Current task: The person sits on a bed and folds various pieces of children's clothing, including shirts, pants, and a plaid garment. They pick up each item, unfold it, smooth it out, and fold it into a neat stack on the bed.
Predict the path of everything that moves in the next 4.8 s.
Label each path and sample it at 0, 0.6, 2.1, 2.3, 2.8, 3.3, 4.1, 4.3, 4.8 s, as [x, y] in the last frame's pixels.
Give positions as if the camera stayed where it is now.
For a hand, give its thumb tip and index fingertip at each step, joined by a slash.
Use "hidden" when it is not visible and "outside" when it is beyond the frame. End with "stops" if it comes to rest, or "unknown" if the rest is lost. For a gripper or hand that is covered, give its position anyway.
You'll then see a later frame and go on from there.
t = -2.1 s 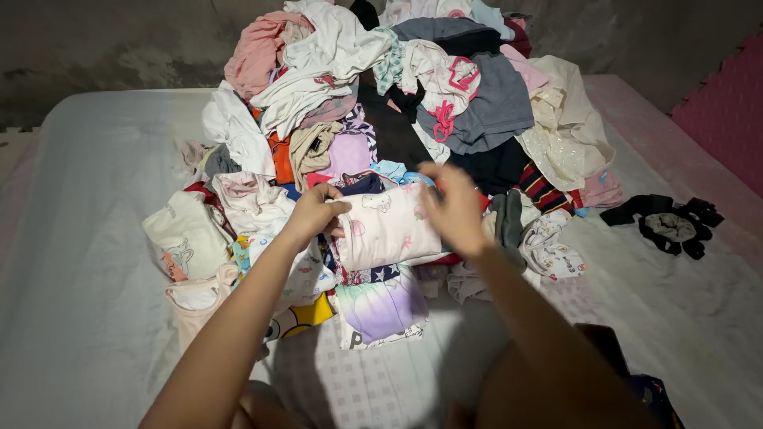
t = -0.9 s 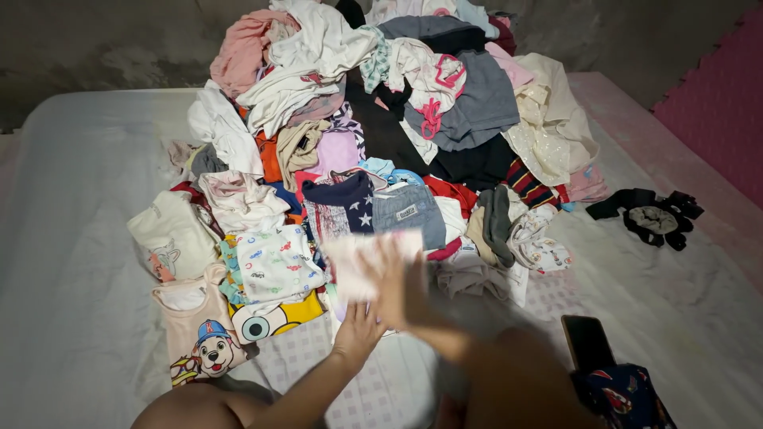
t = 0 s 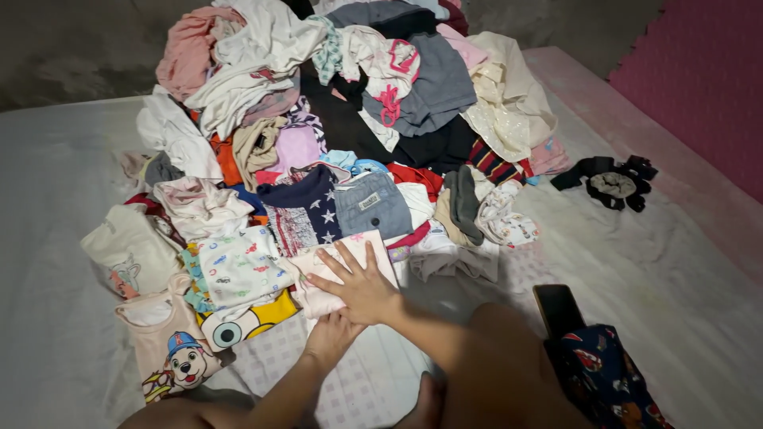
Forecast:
pale pink printed garment: [343, 276] [342, 290] [345, 298] stops
white shorts with red car print: [244, 95] [244, 95] [244, 95] [244, 95] [269, 137] [286, 174] [267, 221] [293, 226] [300, 220]
plain white garment: [272, 36] [272, 36] [272, 36] [272, 36] [286, 81] [334, 140] hidden hidden hidden
left hand: [347, 334]/[370, 309] [351, 345]/[358, 333] [308, 171]/[305, 178] [247, 146]/[236, 138] [317, 199]/[320, 188] [258, 144]/[263, 127] [258, 112]/[248, 108] [281, 139]/[279, 141] [244, 171]/[251, 177]
right hand: [337, 314]/[309, 277] [335, 326]/[310, 289] [320, 234]/[324, 233] [314, 247]/[311, 221] [324, 197]/[321, 192] [357, 158]/[353, 139] [318, 171]/[322, 164] [305, 167]/[309, 170] [330, 147]/[326, 151]

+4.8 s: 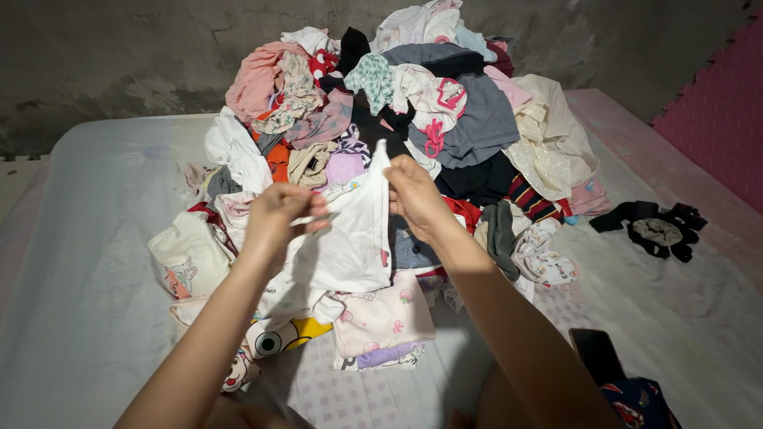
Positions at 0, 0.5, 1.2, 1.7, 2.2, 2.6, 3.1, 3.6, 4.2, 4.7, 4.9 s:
white shorts with red car print: [346, 238] [342, 247] [333, 224] [335, 229] [334, 226] [344, 279] [336, 238] [316, 223] [321, 205] [322, 234] [307, 236]
left hand: [305, 190]/[309, 196] [311, 217]/[311, 224] [284, 162]/[288, 163] [287, 193]/[287, 210] [285, 204]/[314, 197] [285, 270]/[284, 259] [297, 304]/[296, 291] [280, 240]/[269, 215] [218, 147]/[226, 141] [227, 191]/[218, 177] [188, 193]/[193, 181]
right hand: [381, 173]/[377, 176] [348, 199]/[343, 205] [356, 217]/[354, 188] [389, 193]/[385, 189] [384, 180]/[366, 192] [364, 267]/[370, 271] [352, 241]/[356, 219] [361, 261]/[369, 245] [401, 192]/[401, 183] [408, 195]/[409, 194] [392, 227]/[401, 221]

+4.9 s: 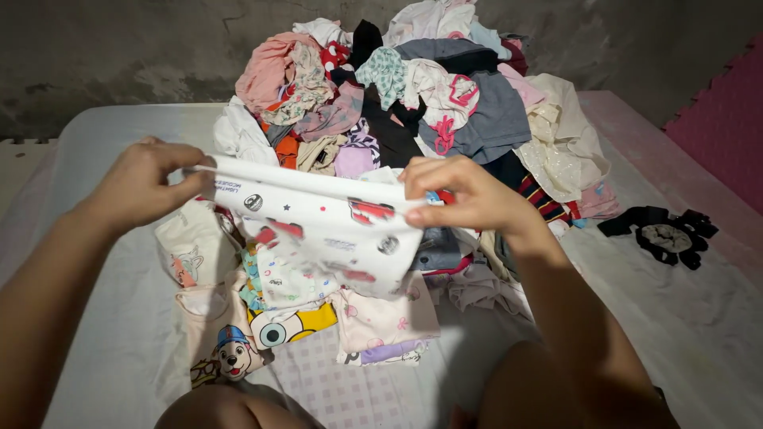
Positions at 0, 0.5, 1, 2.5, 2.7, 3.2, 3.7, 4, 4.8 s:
white shorts with red car print: [322, 226] [308, 203] [326, 218] [378, 248] [371, 248] [373, 246] [358, 245] [350, 238] [350, 239]
left hand: [204, 179]/[209, 167] [170, 164]/[148, 161] [217, 146]/[196, 112] [312, 266]/[299, 261] [280, 250]/[275, 244] [316, 286]/[307, 261] [304, 291]/[295, 278] [253, 262]/[244, 253] [240, 249]/[231, 236]
right hand: [409, 220]/[418, 214] [435, 155]/[439, 156] [417, 182]/[420, 163] [421, 188]/[425, 183] [419, 180]/[424, 177] [399, 171]/[404, 169] [363, 170]/[363, 164] [398, 166]/[401, 162] [407, 175]/[410, 172]

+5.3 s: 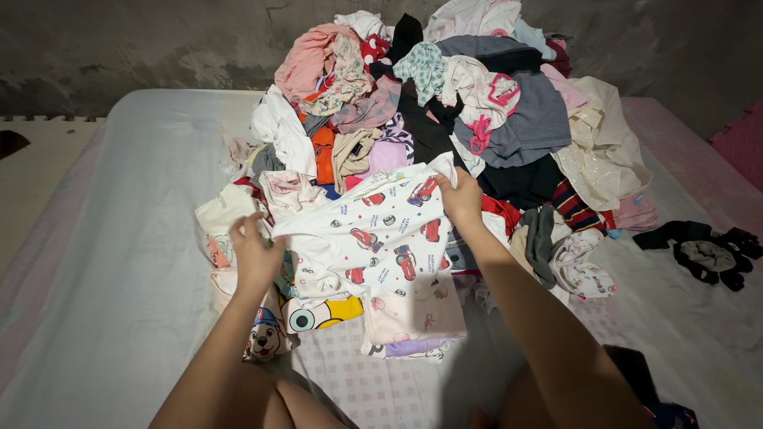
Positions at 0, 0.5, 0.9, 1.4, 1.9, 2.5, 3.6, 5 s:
white shorts with red car print: [379, 234] [383, 240] [383, 238] [381, 237] [366, 241] [345, 191] [376, 204] [388, 203]
left hand: [282, 238]/[261, 215] [329, 286]/[321, 271] [322, 277]/[310, 267] [292, 277]/[291, 261] [326, 233]/[310, 202] [286, 82]/[292, 84] [358, 102]/[361, 77] [361, 84]/[364, 85]
right hand: [440, 177]/[444, 176] [439, 177]/[444, 177] [444, 177]/[449, 176] [452, 177]/[455, 176] [399, 190]/[400, 179] [417, 185]/[419, 159] [449, 159]/[453, 109] [427, 200]/[419, 183]

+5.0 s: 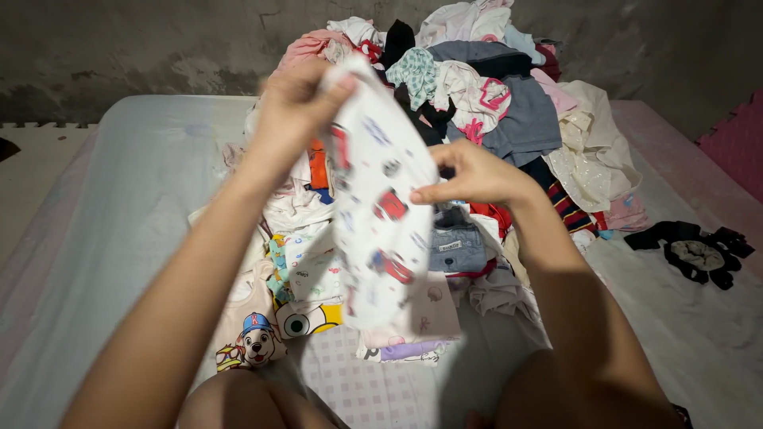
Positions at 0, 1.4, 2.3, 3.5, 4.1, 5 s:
white shorts with red car print: [379, 203] [357, 199] [378, 193] [390, 210] [360, 197] [387, 206]
left hand: [351, 86]/[353, 87] [369, 164]/[382, 112] [382, 125]/[363, 88] [337, 178]/[390, 182] [336, 185]/[377, 179] [355, 178]/[364, 190]
right hand: [418, 200]/[410, 183] [394, 152]/[389, 137] [418, 149]/[406, 96] [396, 184]/[393, 177] [396, 201]/[409, 206] [411, 164]/[408, 163]

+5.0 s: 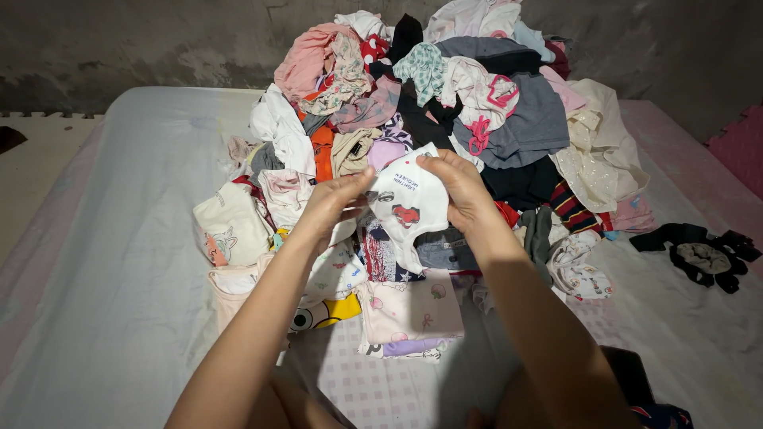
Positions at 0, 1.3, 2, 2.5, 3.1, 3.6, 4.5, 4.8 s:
white shorts with red car print: [405, 203] [334, 189] [287, 137] [318, 234] [331, 255] stops
plain white garment: hidden hidden [361, 171] [393, 151] [372, 180] [393, 209] [421, 181] [428, 194]
left hand: [365, 173]/[373, 186] [313, 179]/[317, 160] [280, 132]/[289, 120] [352, 279]/[360, 257] [361, 198]/[373, 220] [366, 176]/[388, 174] [360, 94]/[363, 126] [360, 95]/[337, 98]
right hand: [422, 161]/[418, 159] [357, 170]/[363, 156] [386, 144]/[394, 132] [432, 136]/[434, 127] [409, 178]/[401, 174] [383, 194]/[375, 144] [441, 171]/[442, 173] [454, 167]/[457, 166]

